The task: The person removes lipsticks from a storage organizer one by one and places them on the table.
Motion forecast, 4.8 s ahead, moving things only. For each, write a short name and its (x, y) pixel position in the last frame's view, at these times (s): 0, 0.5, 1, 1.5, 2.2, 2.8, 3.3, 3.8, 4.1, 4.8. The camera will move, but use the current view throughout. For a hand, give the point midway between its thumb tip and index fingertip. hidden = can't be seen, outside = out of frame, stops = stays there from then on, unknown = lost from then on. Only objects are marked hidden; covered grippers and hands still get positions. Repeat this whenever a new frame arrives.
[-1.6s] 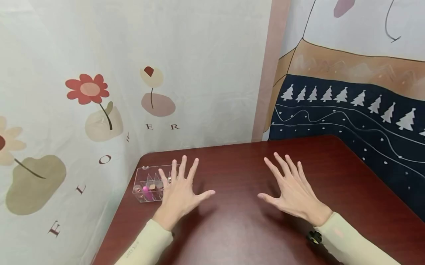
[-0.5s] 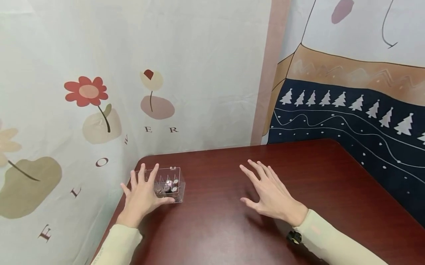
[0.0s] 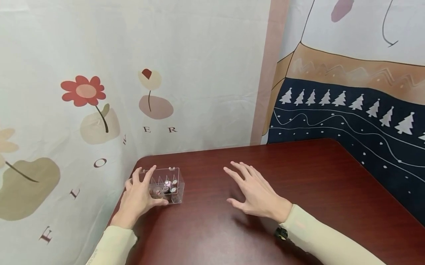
clear plastic lipstick organizer: (159, 186) (162, 187) (168, 189) (178, 190) (185, 191) (194, 191) (201, 191) (204, 191) (206, 191) (208, 192)
pink and blue gradient lipstick: (167, 185) (171, 185) (178, 187) (187, 188) (194, 188) (204, 188) (211, 188) (214, 188) (217, 187) (219, 188)
dark metallic lipstick: (175, 183) (179, 184) (186, 185) (193, 187) (200, 188) (210, 187) (218, 187) (221, 188) (223, 187) (225, 188)
silver-capped lipstick: (173, 192) (178, 192) (185, 194) (193, 195) (201, 195) (212, 195) (219, 194) (223, 194) (225, 194) (228, 195)
left hand: (156, 185) (159, 185) (164, 186) (170, 187) (177, 188) (177, 188) (182, 189) (185, 190) (187, 190) (189, 190)
right hand: (220, 184) (200, 188) (185, 187) (182, 186) (190, 185) (199, 184) (207, 184) (211, 184) (213, 184) (215, 185)

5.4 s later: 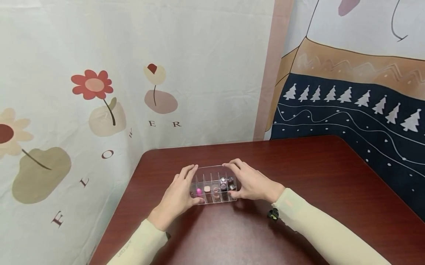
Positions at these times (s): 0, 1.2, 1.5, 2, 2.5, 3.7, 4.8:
clear plastic lipstick organizer: (213, 185) (228, 185) (231, 185) stops
pink and blue gradient lipstick: (223, 183) (239, 182) (242, 182) stops
dark metallic lipstick: (230, 182) (247, 182) (249, 181) stops
silver-capped lipstick: (232, 189) (249, 189) (252, 189) stops
left hand: (195, 184) (208, 182) (211, 182) stops
right hand: (221, 179) (237, 179) (240, 178) (243, 178) (240, 176) (239, 180) (239, 181)

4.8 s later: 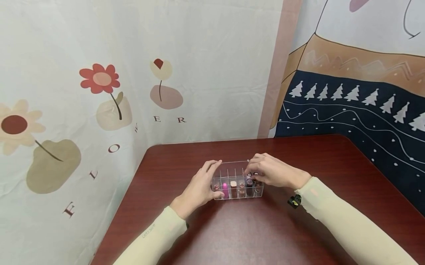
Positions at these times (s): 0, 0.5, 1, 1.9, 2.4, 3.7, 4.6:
pink and blue gradient lipstick: (249, 179) (249, 177) (248, 173) (253, 163) (260, 159) (270, 163) (268, 168)
right hand: (243, 177) (243, 173) (242, 169) (248, 160) (254, 156) (263, 158) (262, 163)

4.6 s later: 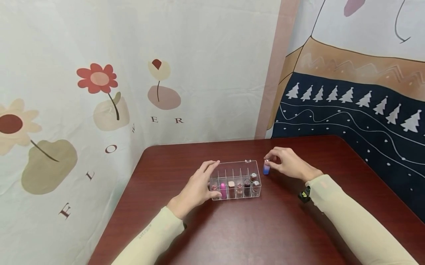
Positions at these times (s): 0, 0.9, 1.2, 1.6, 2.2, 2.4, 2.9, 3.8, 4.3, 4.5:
right hand: (259, 163) (258, 162) (253, 165) (248, 171) (248, 175) stops

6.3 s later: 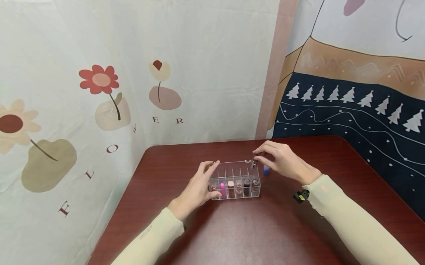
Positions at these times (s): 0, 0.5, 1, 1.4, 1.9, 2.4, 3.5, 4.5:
dark metallic lipstick: (254, 164) (260, 158) (270, 156) (274, 157) (277, 160) (275, 166) (274, 170) (274, 170)
right hand: (251, 158) (257, 154) (268, 151) (273, 150) (274, 154) (271, 159) (269, 163) (267, 161)

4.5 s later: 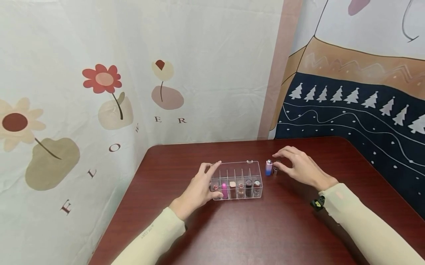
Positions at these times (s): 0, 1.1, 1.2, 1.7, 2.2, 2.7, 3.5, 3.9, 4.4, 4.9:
right hand: (270, 161) (261, 171) (260, 172) (256, 179) (252, 185) (249, 186) (250, 187) (250, 186) (249, 183) (249, 180)

